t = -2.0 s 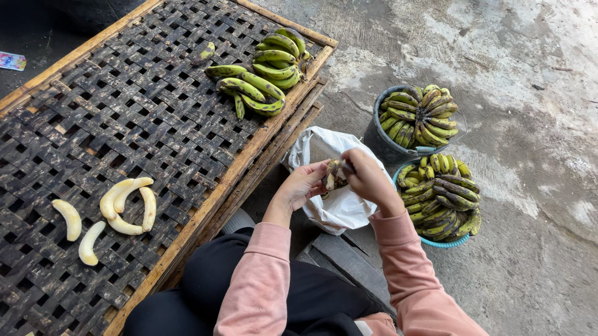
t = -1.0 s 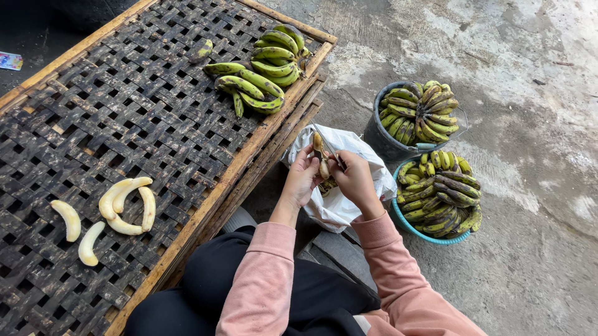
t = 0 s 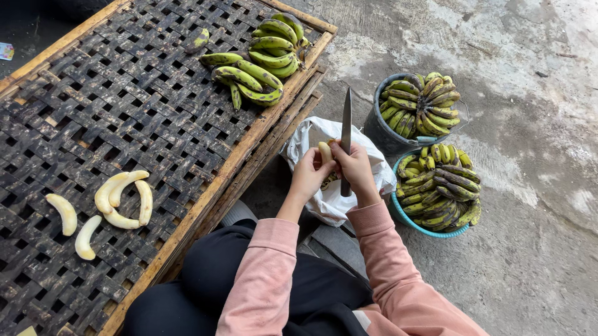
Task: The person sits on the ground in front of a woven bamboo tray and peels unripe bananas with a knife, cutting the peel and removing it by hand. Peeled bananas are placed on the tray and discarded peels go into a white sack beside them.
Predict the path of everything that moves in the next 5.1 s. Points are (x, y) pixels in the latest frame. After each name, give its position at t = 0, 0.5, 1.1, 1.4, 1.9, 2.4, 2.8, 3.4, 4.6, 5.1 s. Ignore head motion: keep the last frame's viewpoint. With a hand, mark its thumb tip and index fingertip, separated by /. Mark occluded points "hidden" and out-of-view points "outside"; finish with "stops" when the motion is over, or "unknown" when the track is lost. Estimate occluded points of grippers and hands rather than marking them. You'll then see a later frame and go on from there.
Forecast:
kitchen knife: (346, 140) (360, 168) (324, 152) (325, 150) (349, 146) (344, 143) (251, 88) (311, 121) (353, 159) (342, 161)
partly peeled banana: (326, 156) (291, 144) (310, 148) (316, 150) (315, 150) (239, 137) (81, 191) (81, 206) stops
curved banana: (261, 96) (261, 96) (261, 96) (261, 96) (261, 96) (261, 96) (274, 108) (293, 125) (325, 154) (324, 160)
left hand: (332, 163)/(327, 154) (285, 143)/(287, 136) (311, 148)/(305, 136) (317, 151)/(313, 136) (313, 152)/(311, 139) (238, 139)/(236, 130) (104, 193)/(67, 186) (293, 126)/(292, 116) (321, 159)/(327, 150) (320, 162)/(324, 152)
right hand: (333, 142)/(329, 146) (347, 152)/(346, 144) (324, 161)/(324, 153) (329, 158)/(330, 151) (333, 151)/(334, 144) (334, 157)/(335, 154) (263, 99)/(265, 90) (296, 148)/(298, 131) (361, 147)/(341, 158) (352, 146)/(334, 164)

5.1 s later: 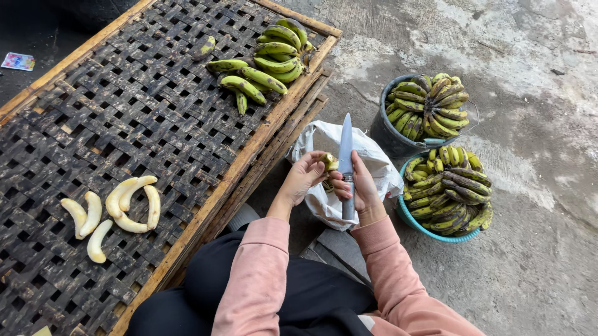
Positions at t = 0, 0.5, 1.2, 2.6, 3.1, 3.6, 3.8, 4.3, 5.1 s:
kitchen knife: (347, 166) (359, 173) (356, 145) (380, 161) (352, 147) (363, 147) (349, 152) (394, 111) (342, 128)
curved banana: (329, 164) (283, 148) (326, 160) (291, 150) (316, 158) (318, 161) (316, 164) (310, 168) (301, 166)
left hand: (324, 167)/(329, 157) (274, 139)/(277, 127) (322, 154)/(322, 141) (268, 146)/(280, 142) (302, 146)/(308, 141) (304, 145)/(310, 131) (302, 145)/(311, 135) (306, 144)/(319, 139) (283, 147)/(312, 142)
right hand: (356, 150)/(338, 169) (365, 158)/(349, 170) (340, 150)/(339, 150) (374, 144)/(369, 143) (338, 154)/(336, 154) (349, 151)/(346, 147) (334, 168)/(334, 168) (362, 121)/(365, 120) (324, 138)/(324, 136)

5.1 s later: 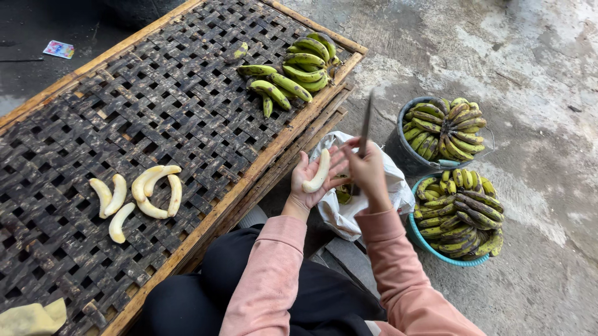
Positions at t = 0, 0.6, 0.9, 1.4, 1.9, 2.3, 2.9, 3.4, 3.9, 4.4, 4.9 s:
kitchen knife: (363, 140) (318, 88) (284, 77) (330, 143) (344, 157) (348, 162) (372, 184) (367, 171) (383, 139) (361, 156) (398, 170)
curved banana: (320, 173) (117, 173) (121, 183) (128, 200) stops
long banana: (292, 87) (292, 87) (286, 83) (313, 135) (336, 153) (319, 160) (334, 156) (327, 160) (332, 169) (338, 165) (294, 155)
left hand: (304, 153)/(333, 151) (128, 173)/(113, 160) (134, 167)/(109, 155) (319, 145)/(319, 136) (333, 161)/(329, 146) (331, 165)/(337, 151) (334, 160)/(334, 142) (329, 158)/(324, 142) (325, 160)/(336, 155) (340, 168)/(336, 160) (284, 149)/(285, 143)
right hand: (345, 148)/(346, 146) (326, 109)/(326, 93) (292, 88)/(295, 81) (314, 158)/(317, 142) (349, 171)/(357, 144) (351, 170)/(355, 157) (382, 169)/(367, 180) (351, 176)/(354, 163) (377, 151)/(378, 152) (350, 161)/(349, 158) (379, 163)/(377, 164)

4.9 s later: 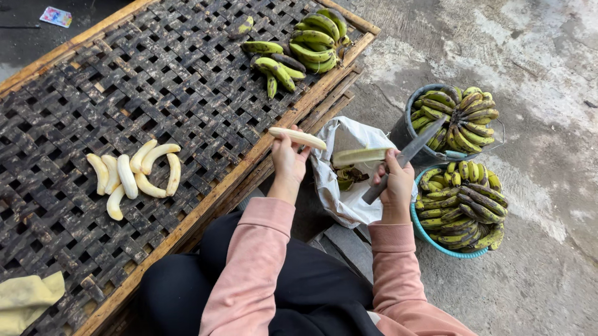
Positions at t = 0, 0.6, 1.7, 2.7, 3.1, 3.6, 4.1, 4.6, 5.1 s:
kitchen knife: (406, 158) (372, 118) (312, 91) (363, 157) (370, 164) (381, 141) (389, 161) (354, 131) (394, 169)
long banana: (298, 137) (324, 152) (150, 167) stops
speckled banana: (277, 71) (277, 71) (298, 113) (333, 148) (340, 149) (337, 151) (303, 131) (335, 149) (308, 138)
left hand: (288, 131)/(289, 125) (324, 140)/(329, 131) (303, 134)/(292, 104) (343, 156)/(350, 143) (340, 150)/(345, 129) (341, 150)/(337, 130) (301, 129)/(302, 121) (343, 157)/(339, 143) (289, 132)/(295, 126)
right hand: (386, 150)/(384, 151) (351, 135)/(354, 134) (304, 111)/(312, 105) (363, 157)/(359, 153) (380, 152)/(360, 158) (360, 148)/(363, 136) (372, 155)/(372, 153) (340, 141)/(344, 134) (388, 154)/(384, 152)

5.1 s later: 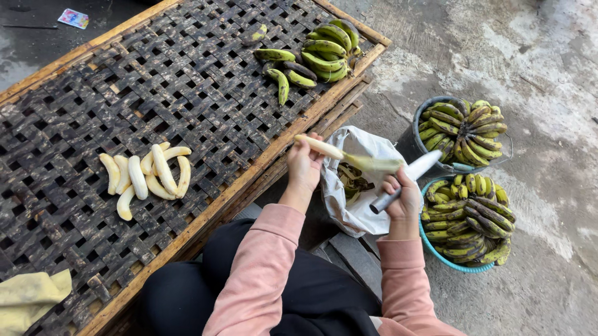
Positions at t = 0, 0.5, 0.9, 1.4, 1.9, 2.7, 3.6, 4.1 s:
kitchen knife: (406, 180) (334, 133) (398, 138) (271, 76) (314, 127) (340, 168) (385, 159) (382, 162)
speckled banana: (320, 146) (298, 134) (264, 137) (133, 162) (145, 175) stops
small curved banana: (282, 85) (282, 85) (282, 85) (276, 76) (290, 131) (337, 155) (344, 163) (346, 158)
left hand: (302, 139)/(308, 134) (290, 126)/(291, 112) (265, 133)/(261, 112) (149, 152)/(118, 143) (290, 130)/(297, 132) (344, 158)/(342, 155) (352, 170)/(343, 162) (353, 161)/(351, 147)
right hand: (401, 165)/(396, 163) (317, 152)/(319, 144) (372, 154)/(378, 152) (272, 90)/(290, 81) (301, 141)/(304, 138) (346, 182)/(357, 167) (358, 170)/(378, 148) (378, 151)/(371, 153)

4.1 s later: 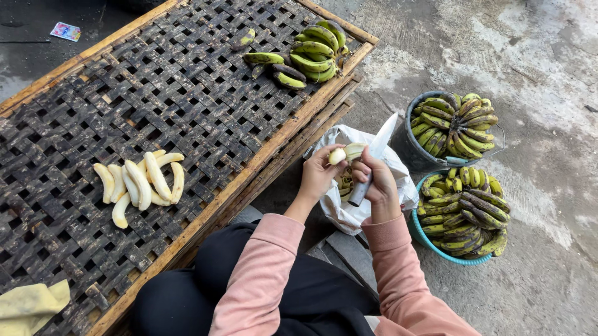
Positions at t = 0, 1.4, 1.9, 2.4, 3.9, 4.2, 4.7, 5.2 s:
kitchen knife: (373, 159) (351, 169) (386, 160) (334, 152) (275, 78) (310, 95) (325, 121) (343, 151)
small curved banana: (337, 157) (331, 161) (313, 144) (292, 133) (104, 168) (83, 190) stops
green banana with dark side: (290, 80) (290, 80) (290, 80) (290, 80) hidden (289, 95) (313, 147) (328, 161)
left hand: (344, 159)/(342, 146) (326, 155)/(327, 147) (309, 142)/(316, 133) (292, 134)/(292, 124) (121, 164)/(103, 157) (243, 133)/(239, 127) (322, 154)/(315, 141) (334, 161)/(336, 152)
right hand: (369, 148)/(362, 150) (340, 167)/(341, 163) (378, 155)/(380, 150) (315, 144)/(319, 141) (285, 80)/(286, 74) (293, 109)/(293, 99) (352, 161)/(357, 138) (344, 166)/(353, 150)

